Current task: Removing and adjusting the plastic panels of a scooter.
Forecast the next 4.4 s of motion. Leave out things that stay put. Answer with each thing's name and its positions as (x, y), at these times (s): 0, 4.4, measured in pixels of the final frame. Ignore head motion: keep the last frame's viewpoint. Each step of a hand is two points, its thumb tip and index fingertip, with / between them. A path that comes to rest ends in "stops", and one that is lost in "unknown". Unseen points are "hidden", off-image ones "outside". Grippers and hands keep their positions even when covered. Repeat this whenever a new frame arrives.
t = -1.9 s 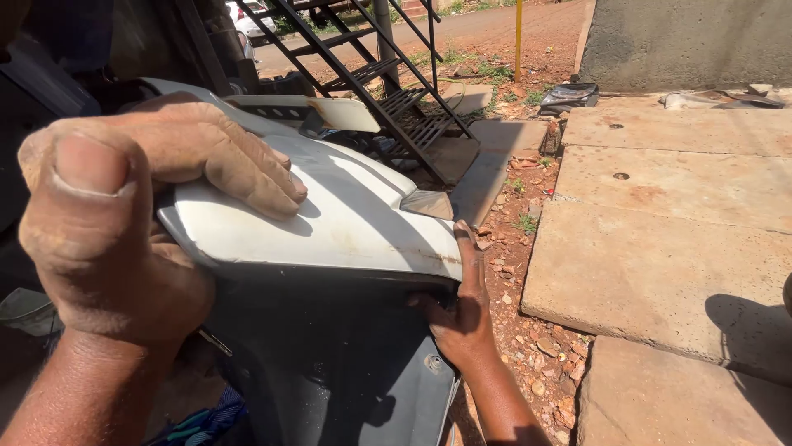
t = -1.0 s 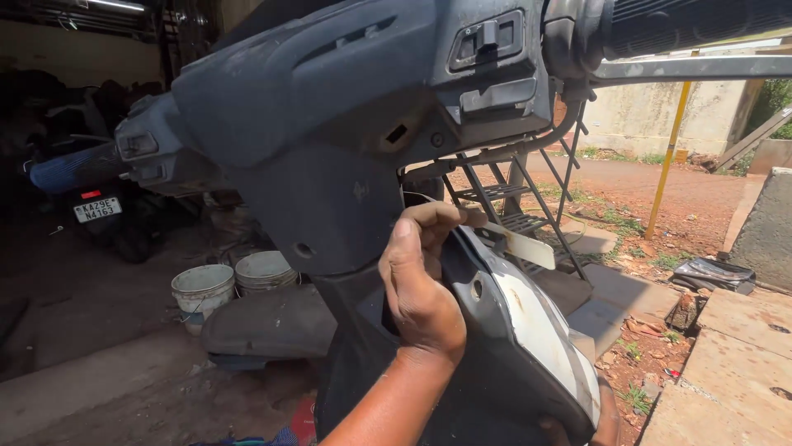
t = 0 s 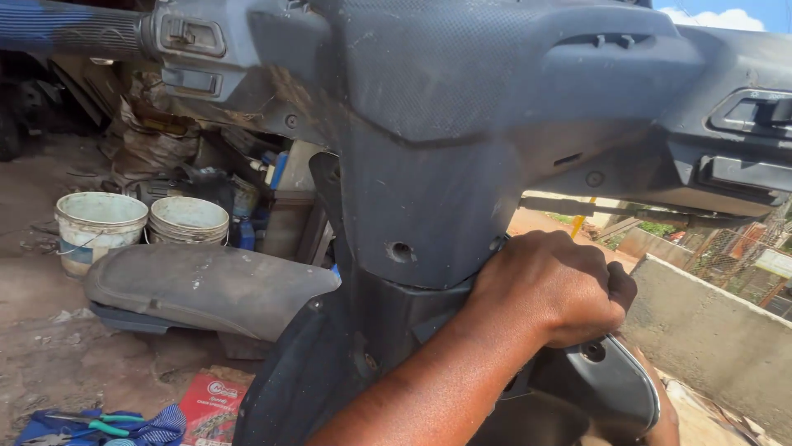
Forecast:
white scooter front panel: (646, 378) outside
left hand: (624, 285)/(587, 298) (577, 424)/(553, 442)
right hand: (587, 410)/(619, 344) outside

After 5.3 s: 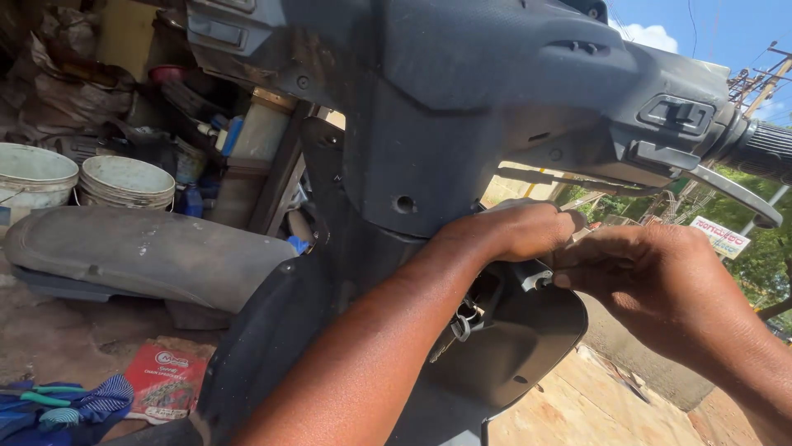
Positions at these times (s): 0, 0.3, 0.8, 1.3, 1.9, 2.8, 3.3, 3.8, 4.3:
small metal screw: (540, 279) (527, 279) (509, 272) hidden hidden hidden hidden (545, 263) hidden
left hand: (578, 224)/(557, 240) (572, 230)/(567, 233) (564, 209)/(559, 229) (563, 200)/(556, 221) (549, 198)/(562, 211) (552, 205)/(556, 219) (569, 195)/(563, 210) (561, 196)/(560, 217) (564, 199)/(562, 220)
right hand: (578, 284)/(566, 267) (547, 284)/(549, 270) (526, 288)/(519, 270) (520, 295)/(522, 268) (525, 279)/(516, 255) (522, 280)/(529, 253) (539, 274)/(538, 257) (533, 285)/(534, 246) (541, 282)/(540, 270)

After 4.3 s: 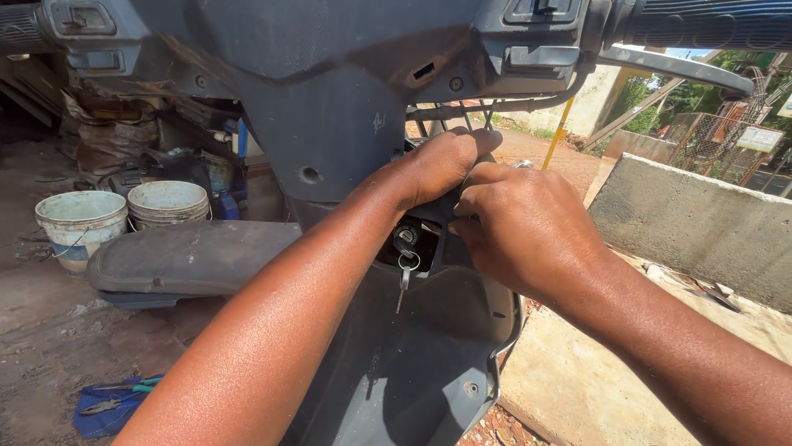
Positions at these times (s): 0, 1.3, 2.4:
left hand: (495, 137)/(507, 159) (492, 136)/(504, 160) (494, 145)/(499, 173)
right hand: (467, 236)/(464, 224) (466, 230)/(482, 225) (468, 239)/(489, 233)

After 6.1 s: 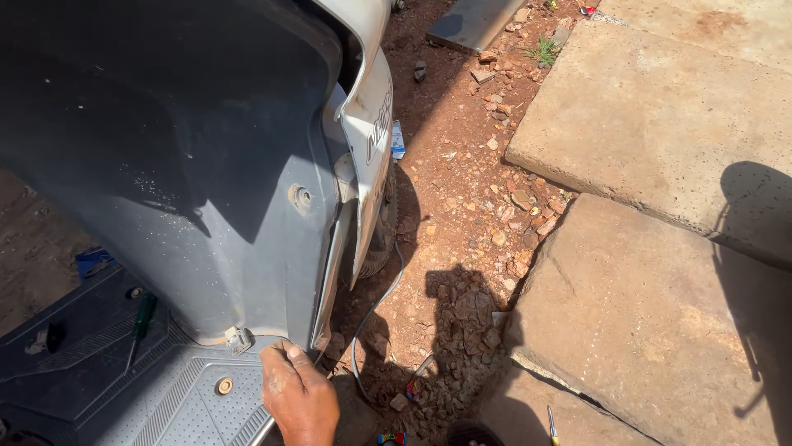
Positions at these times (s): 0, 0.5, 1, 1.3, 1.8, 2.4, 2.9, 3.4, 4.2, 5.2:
yellow-shaft screwdriver with green handle: (553, 434) (411, 385) (328, 402) (323, 405) (308, 411) (331, 399) (317, 402) (305, 405) stops

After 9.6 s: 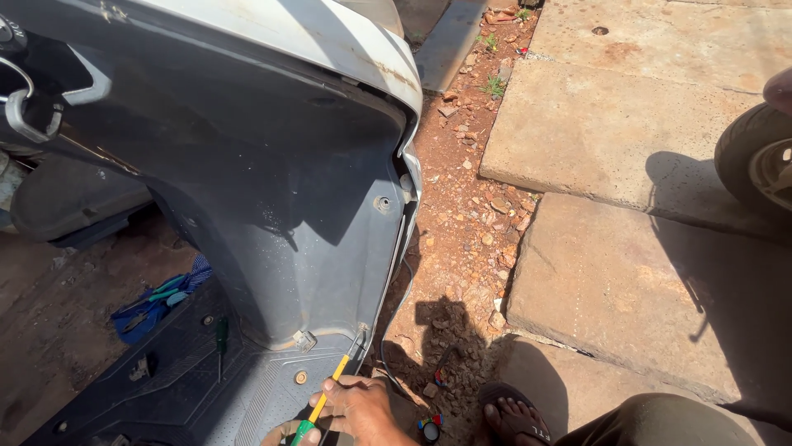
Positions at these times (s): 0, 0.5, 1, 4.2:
yellow-shaft screwdriver with green handle: (322, 400) (322, 403) (322, 405) (314, 422)
right hand: (486, 408)/(500, 396) (483, 407)/(496, 396) (482, 408)/(496, 398) (319, 387)/(322, 391)

